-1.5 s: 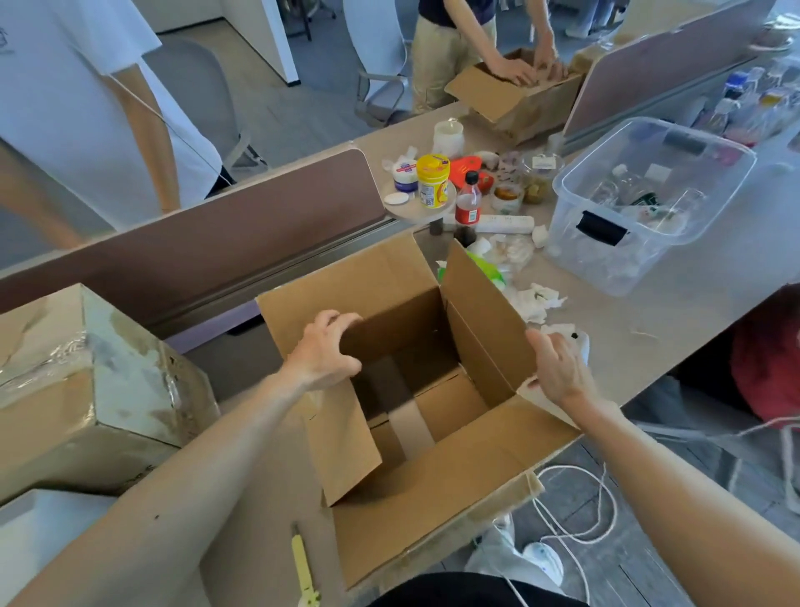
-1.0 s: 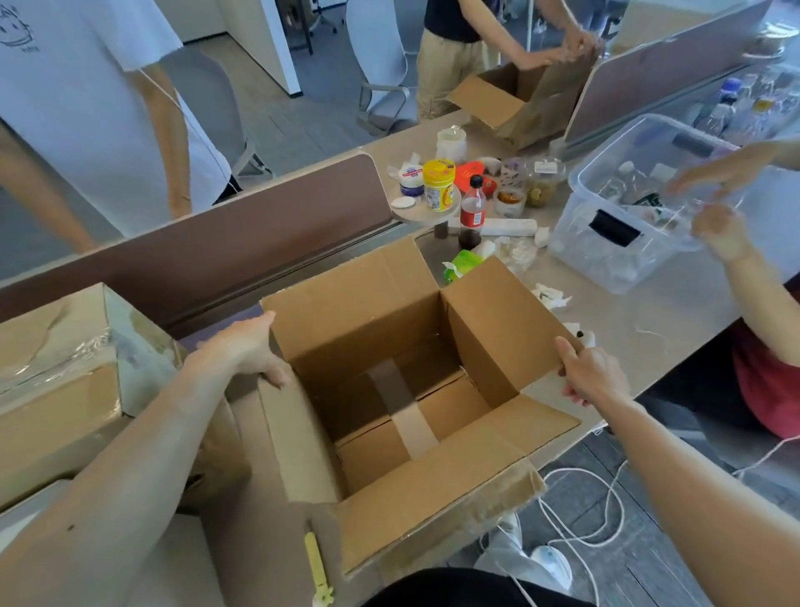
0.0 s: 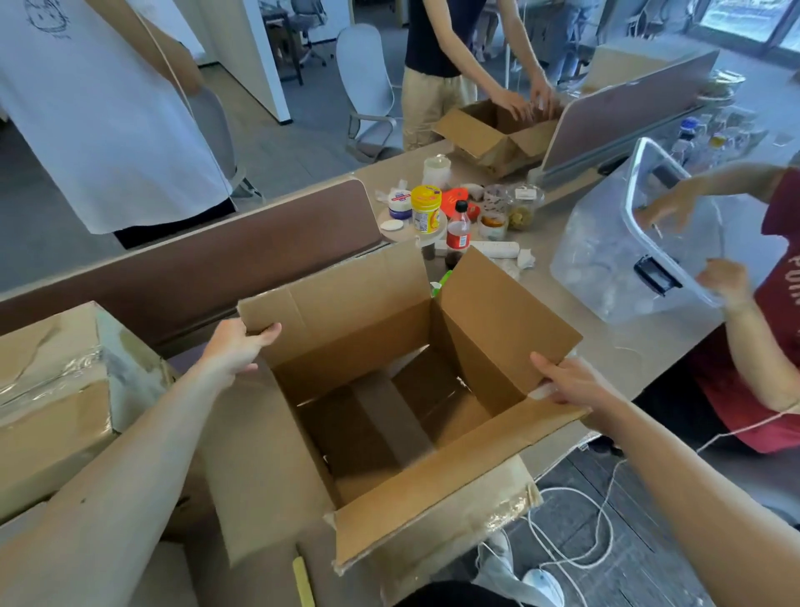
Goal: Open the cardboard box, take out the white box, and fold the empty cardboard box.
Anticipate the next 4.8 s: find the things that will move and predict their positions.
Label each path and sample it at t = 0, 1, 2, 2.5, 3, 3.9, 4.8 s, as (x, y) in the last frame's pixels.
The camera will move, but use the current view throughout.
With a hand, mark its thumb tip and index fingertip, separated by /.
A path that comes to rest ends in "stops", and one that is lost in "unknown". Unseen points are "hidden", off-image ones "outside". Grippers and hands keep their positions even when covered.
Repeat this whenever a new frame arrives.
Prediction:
brown PICO cardboard box with loose flaps: (394, 413) (419, 375) (372, 267) (345, 277) (390, 362) (389, 408) (384, 405)
left hand: (281, 322)/(266, 316) (396, 272)/(418, 283) (282, 205)/(305, 207) (178, 208)/(197, 206) (268, 353)/(280, 348) (312, 386)/(290, 379) (322, 356)/(296, 345)
right hand: (531, 353)/(530, 378) (435, 284)/(435, 269) (491, 259)/(485, 267) (488, 241)/(477, 255) (463, 285)/(476, 290) (423, 351)/(423, 321) (360, 328)/(364, 309)

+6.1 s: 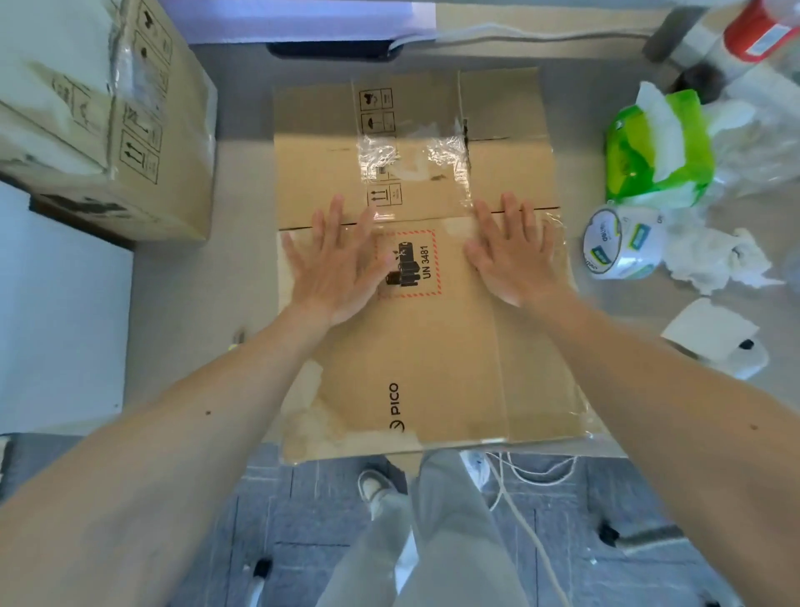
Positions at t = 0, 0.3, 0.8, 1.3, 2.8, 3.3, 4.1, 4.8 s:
brown PICO cardboard box with loose flaps: (422, 257) (429, 273) (428, 278) (418, 295) (477, 26) hidden hidden hidden
left hand: (392, 251)/(369, 205) (393, 366)/(371, 316) (397, 369)/(374, 319) (346, 298)/(319, 289) unknown
right hand: (472, 243)/(482, 205) (476, 366)/(497, 320) (474, 369)/(499, 323) (507, 296)/(516, 287) unknown

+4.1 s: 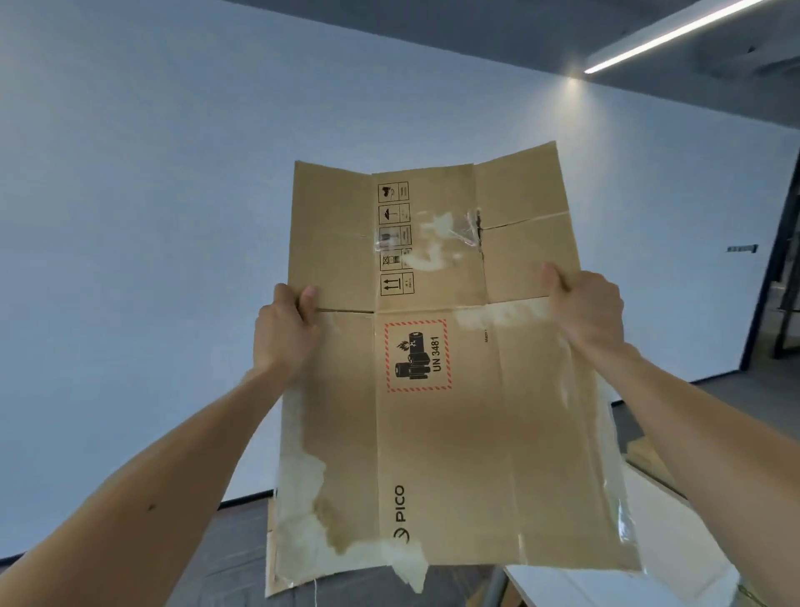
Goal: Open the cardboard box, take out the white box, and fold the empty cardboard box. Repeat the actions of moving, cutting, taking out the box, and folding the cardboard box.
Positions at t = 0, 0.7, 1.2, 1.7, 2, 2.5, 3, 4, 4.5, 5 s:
brown PICO cardboard box with loose flaps: (440, 357) (376, 346) (322, 406) (314, 491) (314, 514) (313, 549) (311, 560) (310, 545) (310, 545) hidden
left hand: (306, 286)/(297, 309) (290, 286)/(277, 305) (244, 352)/(236, 368) (245, 419)/(239, 432) (261, 436)/(256, 447) (272, 481)/(269, 481) (273, 508)/(269, 510) (306, 443)/(305, 447) (381, 375)/(371, 379) (482, 349)/(465, 350)
right hand: (552, 263)/(567, 310) (452, 275)/(460, 304) (373, 330)/(383, 350) (352, 398)/(357, 411) (350, 431)/(351, 434) (350, 473)/(349, 478) (339, 496)/(339, 501) (346, 439)/(343, 443) (406, 380)/(407, 383) (501, 355)/(493, 365)

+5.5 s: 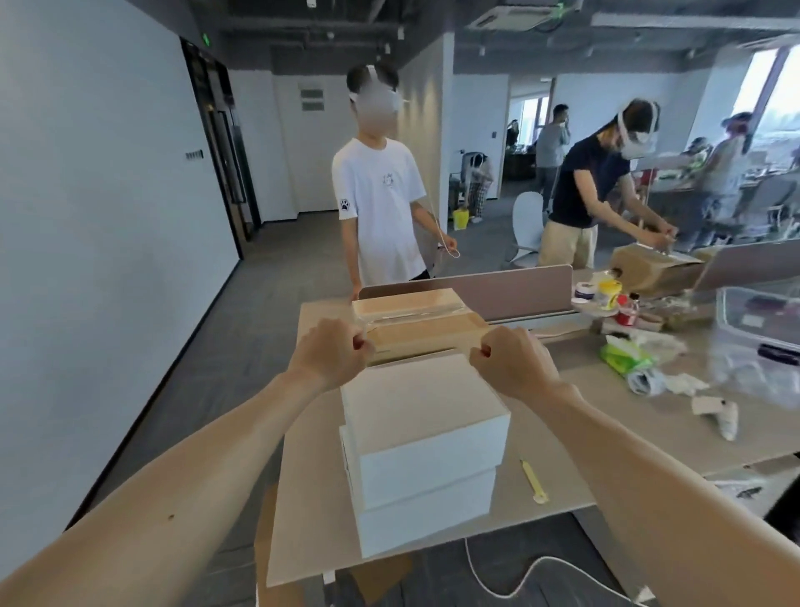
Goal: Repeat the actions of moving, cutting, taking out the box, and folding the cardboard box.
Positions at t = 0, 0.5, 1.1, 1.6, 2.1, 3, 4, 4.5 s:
taped brown cardboard box: (415, 325) (415, 325) (415, 325) (417, 330) (445, 314) (603, 347) (597, 387) (600, 383)
left hand: (367, 340)/(353, 362) (390, 307)/(385, 320) (385, 306)/(372, 301) (393, 310)/(369, 303) (424, 289)/(396, 280) (581, 327)/(543, 317) (524, 390)/(506, 391) (531, 462)/(522, 470)
right hand: (482, 348)/(499, 369) (493, 318)/(506, 329) (467, 299)/(470, 305) (448, 305)/(452, 295) (476, 290)/(475, 285) (625, 323)/(624, 313) (585, 368)/(575, 351) (560, 379)/(550, 367)

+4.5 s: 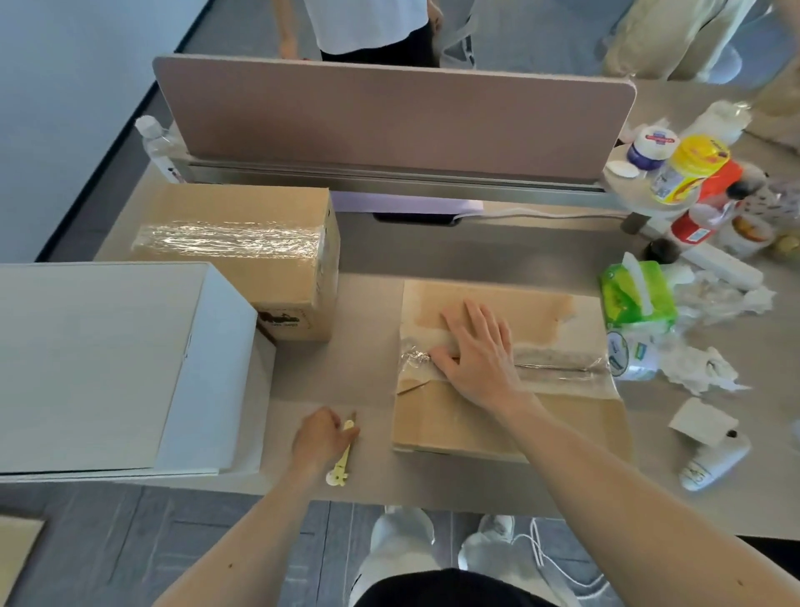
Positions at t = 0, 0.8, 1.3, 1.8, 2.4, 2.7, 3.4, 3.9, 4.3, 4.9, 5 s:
yellow utility knife: (342, 453) (400, 331) (454, 320) (441, 346) (428, 355) (434, 354) (473, 358) (495, 361) (528, 364) (590, 373) (600, 375)
left hand: (357, 426)/(339, 432) (403, 301)/(405, 309) (437, 306)/(419, 300) (415, 379)/(418, 314) (418, 378)/(419, 311) (419, 376)/(419, 312) (422, 380)/(417, 309) (477, 389)/(474, 312) (503, 394)/(497, 317) (528, 389)/(524, 315) (525, 365)/(524, 313)
right hand: (434, 347)/(445, 311) (421, 307)/(411, 331) (448, 312)/(441, 326) (441, 343)/(442, 348) (429, 343)/(437, 348) (436, 345)/(448, 347) (490, 344)/(487, 342) (511, 347)/(505, 344) (549, 349)/(541, 350) (618, 361)/(602, 362) (628, 362)/(615, 367)

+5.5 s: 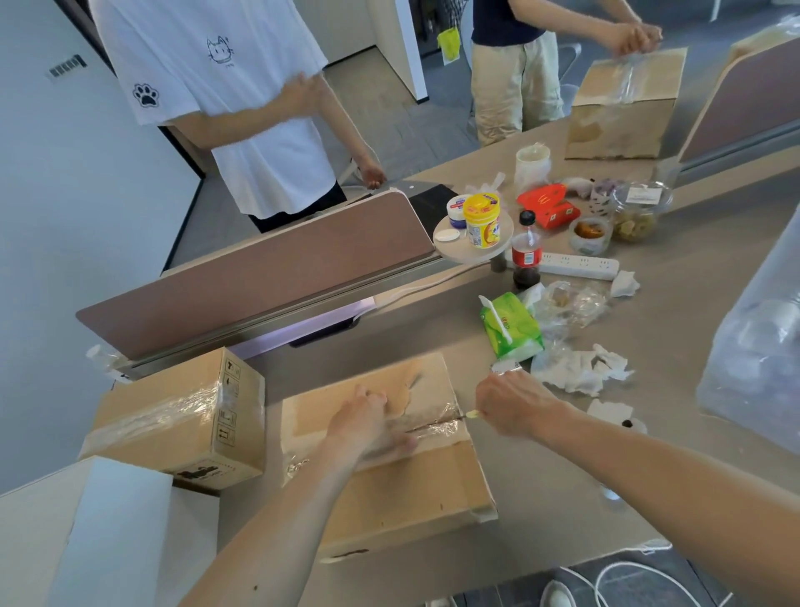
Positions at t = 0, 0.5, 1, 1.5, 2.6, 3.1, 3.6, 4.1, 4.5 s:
yellow utility knife: (476, 414) (489, 411) (486, 407) (476, 410) (480, 423) (483, 433) (490, 428) (480, 433) (484, 453)
left hand: (417, 442)/(384, 412) (422, 437)/(413, 385) (409, 435)/(426, 372) (411, 424)/(424, 371) (410, 428)/(431, 365) (409, 435)/(430, 364) (404, 434)/(427, 362) (413, 423)/(427, 368) (404, 431)/(428, 364)
right hand: (494, 395)/(489, 404) (498, 400)/(504, 408) (494, 411)/(501, 429) (486, 411)/(487, 429) (491, 426)/(506, 441) (492, 436)/(506, 460) (497, 430)/(511, 454) (489, 438)/(506, 456) (495, 454)/(507, 475)

